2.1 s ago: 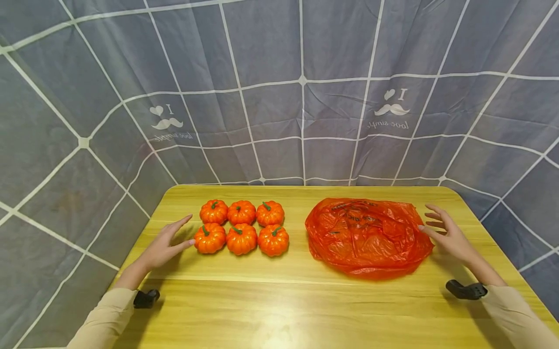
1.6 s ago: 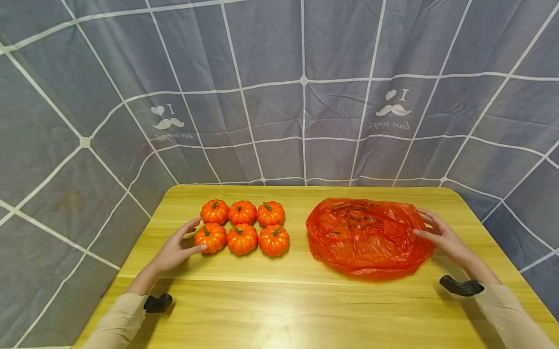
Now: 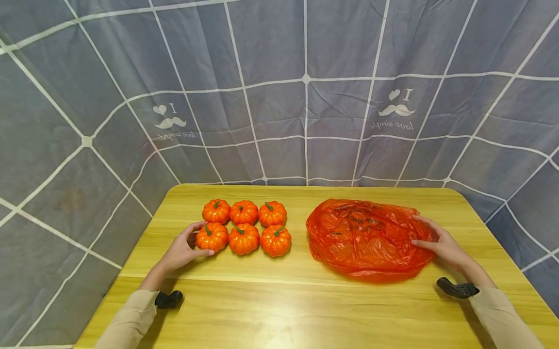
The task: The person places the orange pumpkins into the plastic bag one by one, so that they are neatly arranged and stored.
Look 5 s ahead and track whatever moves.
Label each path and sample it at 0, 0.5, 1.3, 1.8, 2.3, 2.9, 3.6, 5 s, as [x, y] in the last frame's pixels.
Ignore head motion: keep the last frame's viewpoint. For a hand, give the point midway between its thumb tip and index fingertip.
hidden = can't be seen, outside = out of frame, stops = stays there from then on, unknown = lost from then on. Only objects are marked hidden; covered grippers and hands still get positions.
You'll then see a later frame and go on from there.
small orange pumpkin: [211, 238] [211, 237] [216, 225] [241, 217] [275, 214] [311, 211] [350, 204] [388, 214]
left hand: [207, 237] [205, 236] [210, 226] [236, 218] [271, 215] [307, 211] [348, 204] [386, 214]

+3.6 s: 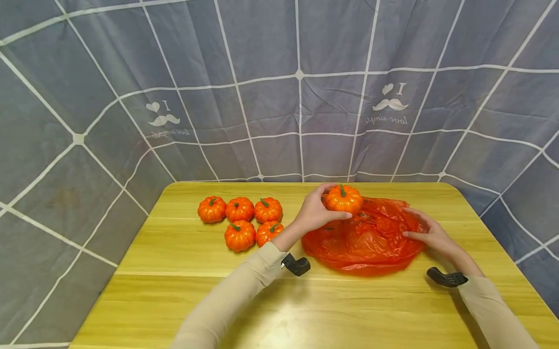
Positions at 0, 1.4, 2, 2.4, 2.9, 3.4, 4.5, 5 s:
small orange pumpkin: [344, 200] [382, 210] [385, 214] stops
left hand: [342, 200] [380, 209] [382, 214] [382, 215] [382, 215] [381, 212] [343, 200] [307, 196]

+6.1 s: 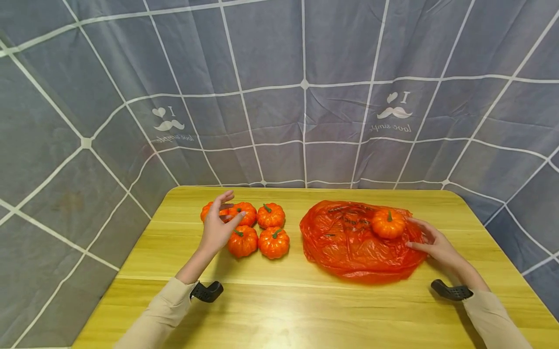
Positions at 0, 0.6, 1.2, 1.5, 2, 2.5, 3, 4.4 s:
left hand: [236, 202] [206, 202] [199, 206] [201, 209] [207, 213] [210, 213] [209, 214] [204, 209]

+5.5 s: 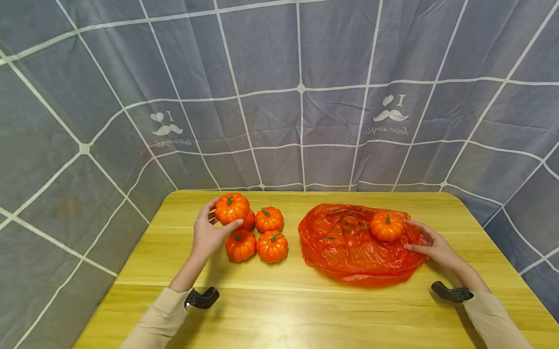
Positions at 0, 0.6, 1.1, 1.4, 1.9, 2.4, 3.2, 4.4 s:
small orange pumpkin: [232, 208] [267, 214] [296, 219] [313, 221] [341, 226] [360, 226] [361, 221] [357, 224]
left hand: [227, 210] [262, 214] [293, 220] [310, 221] [338, 225] [358, 226] [360, 220] [355, 224]

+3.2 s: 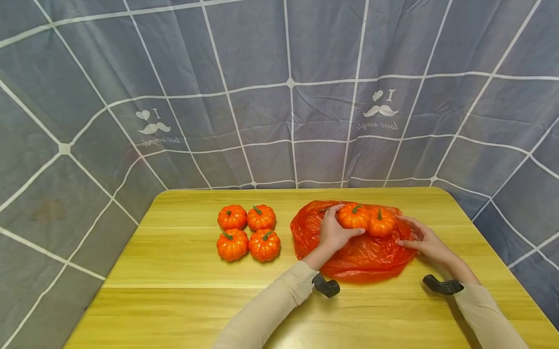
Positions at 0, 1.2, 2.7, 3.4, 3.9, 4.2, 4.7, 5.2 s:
left hand: [352, 217] [347, 220] [340, 220] [311, 215] [287, 216] [271, 221] [236, 223] [218, 225]

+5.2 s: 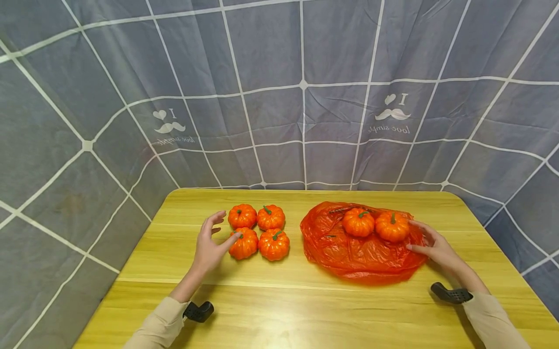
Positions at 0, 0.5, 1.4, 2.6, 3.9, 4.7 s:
small orange pumpkin: [243, 243] [243, 243] [243, 243] [239, 243] [264, 224] [305, 220]
left hand: [229, 223] [232, 232] [239, 239] [236, 241] [261, 223] [304, 219]

